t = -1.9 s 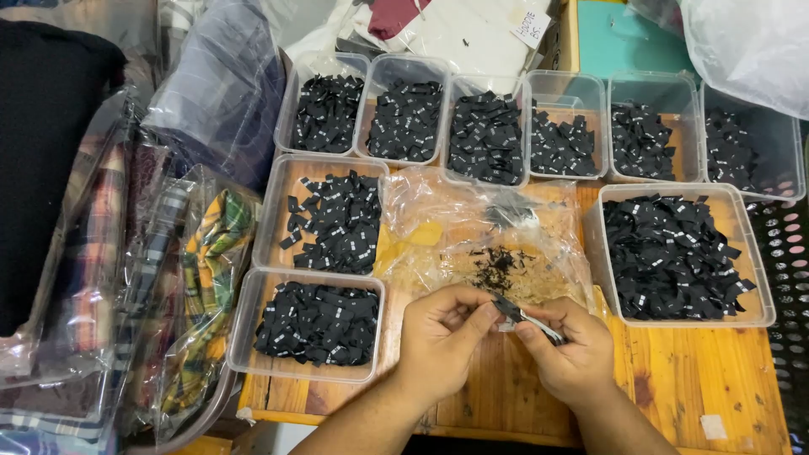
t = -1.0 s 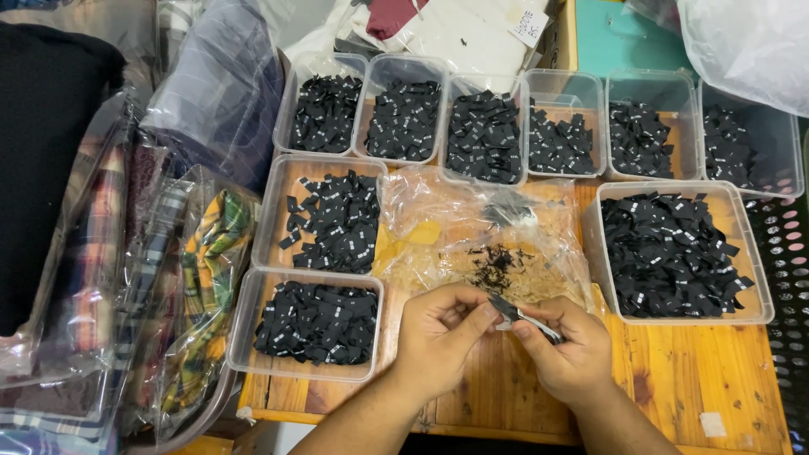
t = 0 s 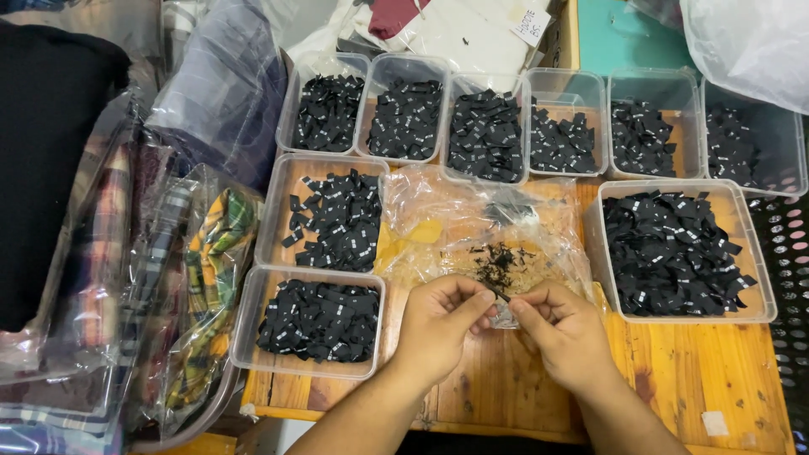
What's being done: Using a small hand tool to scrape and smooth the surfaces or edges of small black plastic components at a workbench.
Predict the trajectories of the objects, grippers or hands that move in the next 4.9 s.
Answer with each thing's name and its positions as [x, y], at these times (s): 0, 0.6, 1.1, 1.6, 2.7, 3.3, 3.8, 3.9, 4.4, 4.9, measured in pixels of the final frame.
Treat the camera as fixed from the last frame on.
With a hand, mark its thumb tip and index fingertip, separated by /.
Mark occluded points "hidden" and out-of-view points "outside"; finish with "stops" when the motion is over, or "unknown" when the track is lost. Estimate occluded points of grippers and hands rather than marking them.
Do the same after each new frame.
small metal thread snips: [512, 305] [511, 303] [522, 310] [524, 305] [526, 315] [526, 313] [525, 313] [527, 312] [530, 295] [534, 292]
small black tag: [498, 294] [495, 291] [497, 295] [496, 289] [498, 296] [498, 293] [497, 294] [498, 295] [468, 290] hidden
left hand: [491, 297]/[492, 302] [491, 299]/[491, 294] [492, 301]/[491, 299] [489, 298]/[491, 295] [488, 298]/[489, 294] [488, 297]/[488, 294] [490, 299]/[489, 295] [490, 299]/[489, 297] [452, 296]/[469, 281] [361, 279]/[370, 267]
right hand: [514, 305]/[518, 317] [521, 309]/[517, 309] [520, 313]/[520, 309] [525, 310]/[523, 302] [521, 319]/[522, 308] [522, 316]/[524, 306] [520, 318]/[523, 308] [523, 316]/[526, 308] [541, 307]/[544, 300] [546, 309]/[550, 298]

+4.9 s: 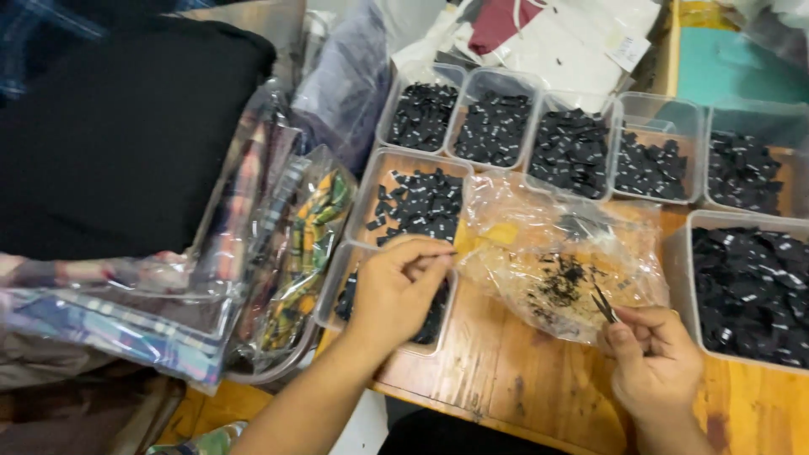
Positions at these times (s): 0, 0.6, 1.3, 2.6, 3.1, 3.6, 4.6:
small metal thread snips: [605, 307] [708, 336] outside outside [685, 343] [638, 323] [588, 333]
small black tag: hidden hidden hidden hidden [627, 326] [565, 314] [564, 311]
left hand: [445, 261]/[455, 252] [461, 268]/[456, 272] [611, 343]/[623, 332] [589, 332]/[603, 330] [586, 337]/[591, 309] [568, 323]/[574, 300] [556, 312]/[557, 306]
right hand: [617, 324]/[621, 316] [717, 363]/[720, 330] [808, 334]/outside outside/[797, 316] [663, 345]/[646, 326] [603, 320]/[600, 300] [583, 339]/[584, 326]

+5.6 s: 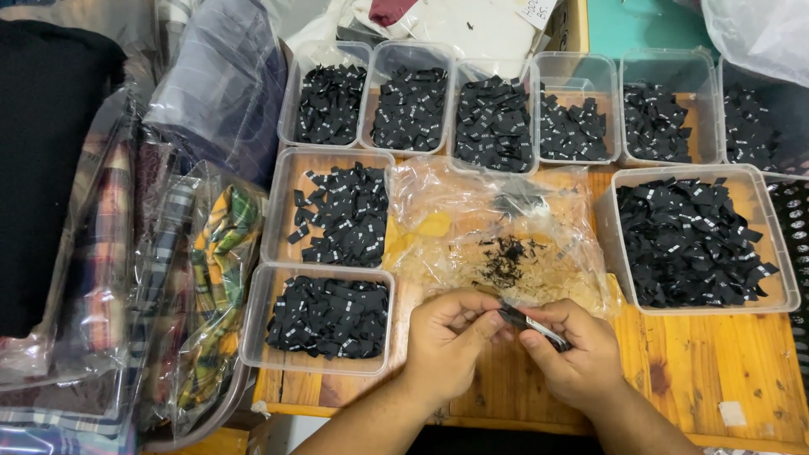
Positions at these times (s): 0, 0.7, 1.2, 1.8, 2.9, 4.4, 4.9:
small metal thread snips: [537, 327] [536, 327] [537, 327] [537, 328] [526, 312] [540, 306] [541, 307]
small black tag: [509, 315] [509, 314] [509, 313] [510, 315] [505, 298] [509, 312] [515, 317]
left hand: [502, 316]/[499, 310] [500, 315]/[499, 309] [500, 315]/[499, 309] [507, 319]/[506, 313] [499, 300]/[501, 304] [502, 315]/[499, 274] [511, 326]/[509, 282]
right hand: [527, 336]/[528, 311] [527, 335]/[528, 314] [525, 334]/[526, 314] [525, 335]/[527, 315] [519, 312]/[521, 315] stops

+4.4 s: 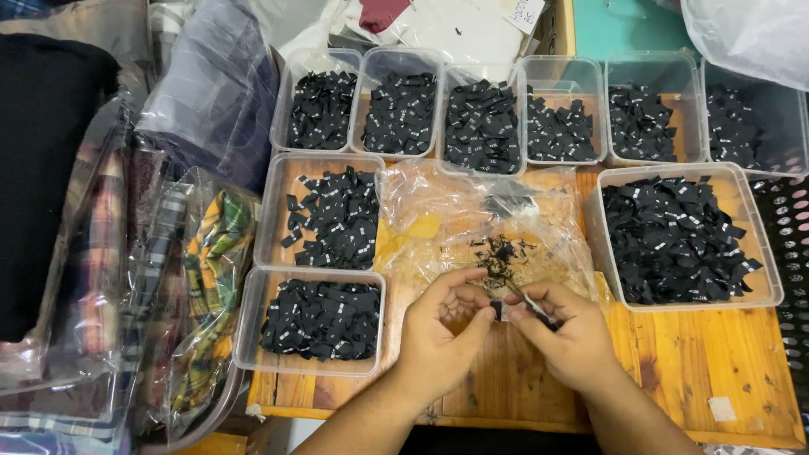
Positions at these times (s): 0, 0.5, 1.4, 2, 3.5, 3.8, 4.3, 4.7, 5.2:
small metal thread snips: [528, 303] [529, 304] [512, 314] [504, 309] [506, 314] [500, 305] stops
left hand: [489, 313]/[485, 272] [498, 322]/[495, 280] [483, 305]/[486, 296] [486, 308]/[489, 302] [485, 309]/[489, 303] [486, 305]/[490, 302] [483, 299]/[487, 292] [485, 304]/[491, 302] [486, 306]/[490, 304]
right hand: [513, 313]/[511, 300] [514, 311]/[514, 311] [509, 322]/[494, 307] [507, 321]/[495, 318] [505, 320]/[501, 326] [510, 313]/[507, 332] stops

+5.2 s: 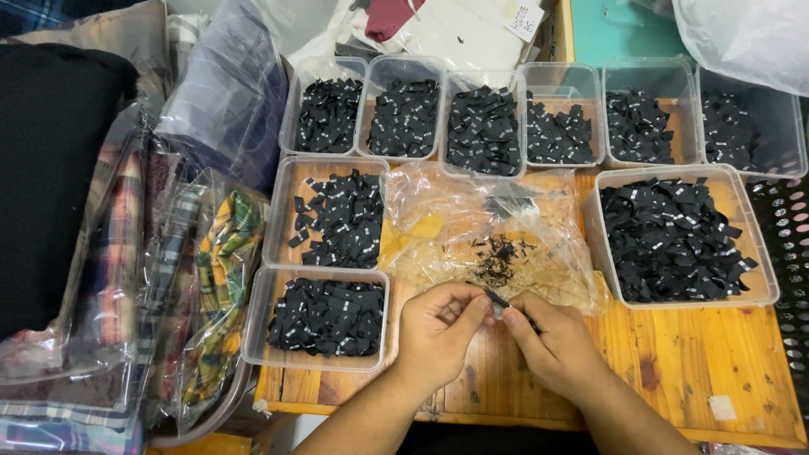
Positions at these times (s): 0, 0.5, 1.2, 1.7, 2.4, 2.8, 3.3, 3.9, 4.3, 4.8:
small metal thread snips: [504, 305] [550, 293] [727, 266] [695, 261] [713, 261] [733, 274] [621, 291] [561, 284] [556, 288] [525, 285]
small black tag: [493, 297] [476, 304] hidden hidden hidden hidden hidden hidden hidden hidden
small black tag: hidden hidden hidden hidden hidden hidden [570, 289] [526, 288] [513, 276] [512, 276]
left hand: [486, 302]/[490, 300] [457, 307]/[475, 297] [345, 254]/[353, 242] [365, 261]/[361, 238] [545, 317]/[556, 296] [488, 315]/[499, 298] [539, 306]/[532, 256] [527, 293]/[530, 280] [511, 282]/[510, 275] [506, 280]/[508, 277]
right hand: [509, 313]/[509, 325] [558, 309]/[541, 320] [744, 285]/[694, 282] [676, 269]/[681, 268] [691, 267]/[688, 267] [697, 271]/[695, 267] [591, 293]/[589, 297] [542, 290]/[537, 297] [536, 296]/[532, 286] [537, 301]/[526, 319]

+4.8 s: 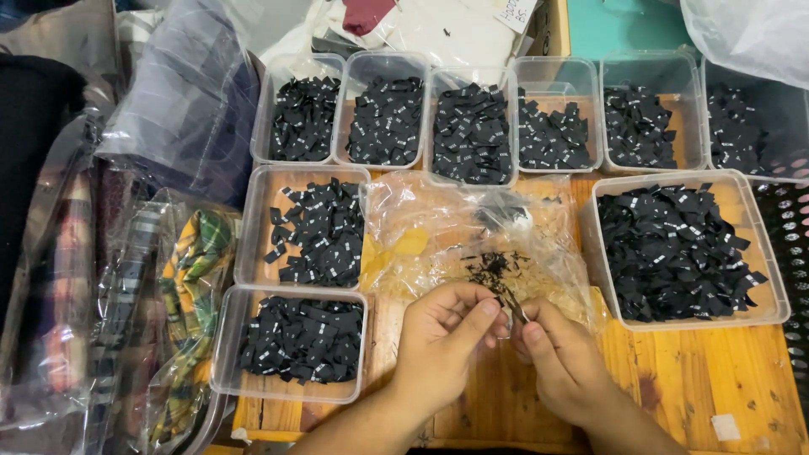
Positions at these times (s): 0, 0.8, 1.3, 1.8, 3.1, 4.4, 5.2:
left hand: [494, 306]/[497, 302] [493, 308]/[496, 306] [496, 311]/[498, 309] [496, 312]/[498, 310] [496, 314]/[499, 311] [498, 315]/[501, 315] [500, 318]/[503, 317]
right hand: [528, 327]/[517, 344] [520, 334]/[504, 333] stops

